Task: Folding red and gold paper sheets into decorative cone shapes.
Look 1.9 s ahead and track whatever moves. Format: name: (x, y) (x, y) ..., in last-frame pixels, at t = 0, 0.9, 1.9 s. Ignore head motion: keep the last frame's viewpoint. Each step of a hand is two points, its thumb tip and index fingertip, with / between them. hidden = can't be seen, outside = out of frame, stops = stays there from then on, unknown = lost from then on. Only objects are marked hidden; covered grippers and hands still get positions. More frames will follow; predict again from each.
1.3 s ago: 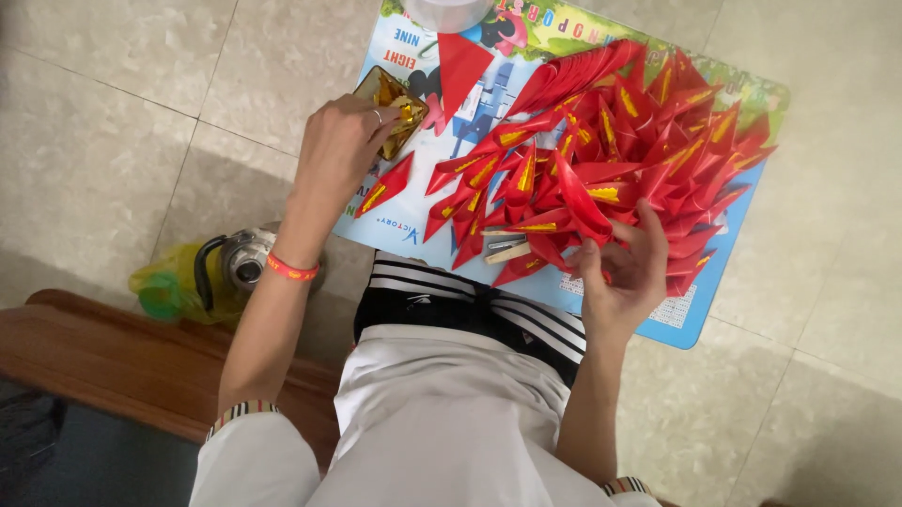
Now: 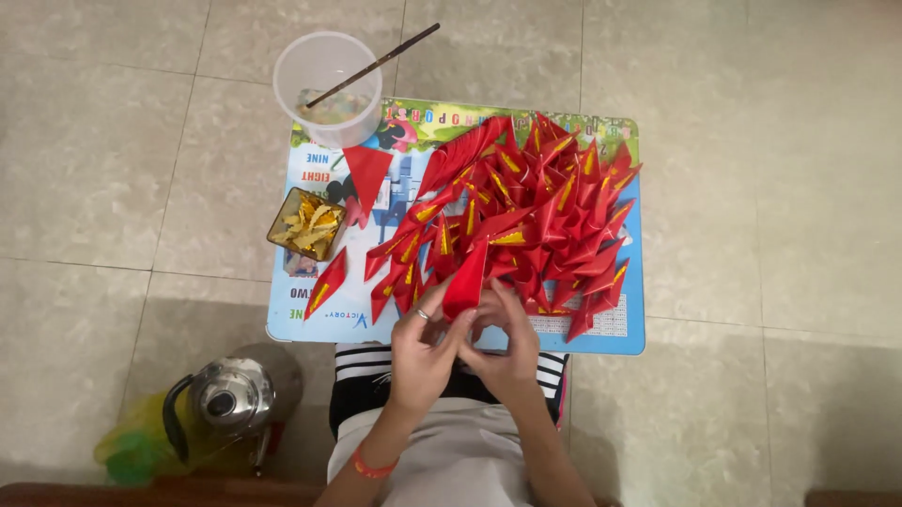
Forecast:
red folded paper cone: (467, 277) (514, 339) (493, 283)
small gold foil piece: hidden (504, 313) (547, 292)
left hand: (472, 317)/(457, 273) (507, 369)/(509, 323) (497, 318)/(489, 272)
right hand: (456, 330)/(497, 278) (509, 300)/(508, 270) (562, 282)/(582, 244)

